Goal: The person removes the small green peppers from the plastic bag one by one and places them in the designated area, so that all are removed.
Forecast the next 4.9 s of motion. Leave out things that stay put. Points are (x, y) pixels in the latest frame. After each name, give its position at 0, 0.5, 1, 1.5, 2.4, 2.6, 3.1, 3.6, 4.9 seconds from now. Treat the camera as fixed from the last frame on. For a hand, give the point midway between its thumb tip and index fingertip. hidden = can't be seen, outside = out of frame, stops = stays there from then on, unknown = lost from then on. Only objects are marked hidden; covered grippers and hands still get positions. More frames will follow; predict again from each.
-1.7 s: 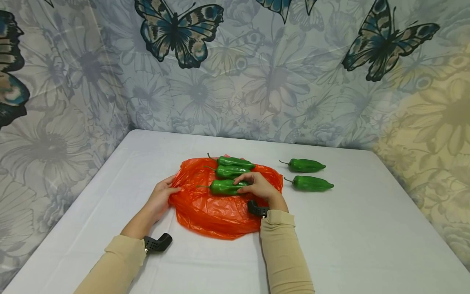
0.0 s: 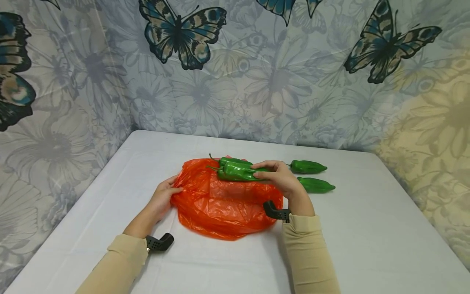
green pepper: (245, 171) (256, 169) (270, 168) (287, 178) (312, 186) (315, 187) (322, 190) (327, 194) (324, 201)
right hand: (259, 172) (272, 170) (286, 169) (303, 179) (330, 189) (332, 190) (340, 193) (344, 197) (339, 203)

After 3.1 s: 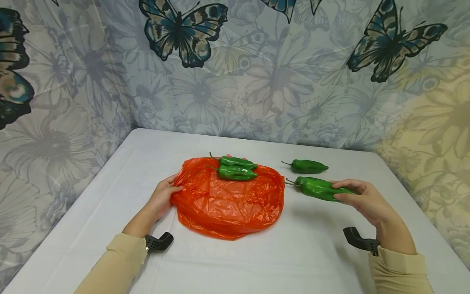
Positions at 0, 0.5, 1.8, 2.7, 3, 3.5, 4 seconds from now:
green pepper: (324, 190) (327, 194) (327, 200) (322, 205) stops
right hand: (341, 194) (345, 197) (341, 204) (333, 208) stops

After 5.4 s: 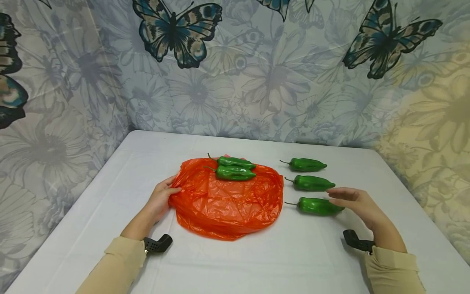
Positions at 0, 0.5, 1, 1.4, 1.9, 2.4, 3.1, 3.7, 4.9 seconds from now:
right hand: (337, 196) (328, 186) (309, 166) (290, 154) (270, 150) (248, 158) (240, 168) (239, 174) (239, 179)

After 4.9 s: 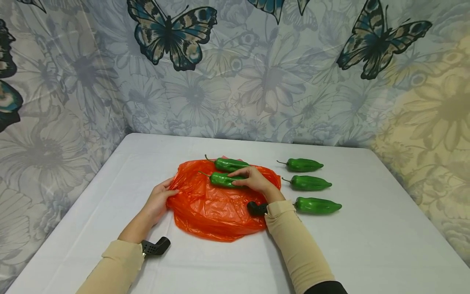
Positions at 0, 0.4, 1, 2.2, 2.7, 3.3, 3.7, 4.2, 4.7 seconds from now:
green pepper: (228, 180) (228, 181) (228, 178) (236, 166) (257, 177) (282, 196) (294, 208) (308, 215) (321, 224)
right hand: (236, 180) (236, 179) (236, 176) (250, 166) (269, 177) (294, 195) (305, 209) (320, 216) (334, 223)

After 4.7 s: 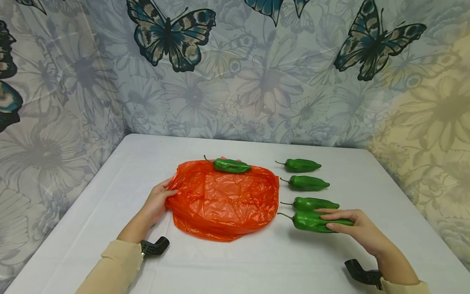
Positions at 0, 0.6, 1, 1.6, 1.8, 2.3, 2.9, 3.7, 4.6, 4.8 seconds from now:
green pepper: (319, 223) (321, 229) (320, 231) (320, 231) (320, 231) (320, 230) (320, 229) (320, 229) (322, 234) (322, 234)
right hand: (331, 222) (332, 228) (332, 230) (331, 231) (331, 231) (331, 231) (330, 229) (331, 229) (331, 233) (331, 235)

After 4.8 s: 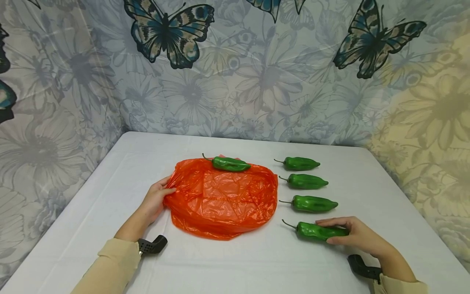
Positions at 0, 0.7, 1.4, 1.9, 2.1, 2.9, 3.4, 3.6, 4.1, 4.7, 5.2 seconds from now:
right hand: (329, 234) (334, 226) (332, 204) (306, 166) (289, 157) (263, 143) (251, 151) (245, 154) (237, 160) (237, 163) (236, 164)

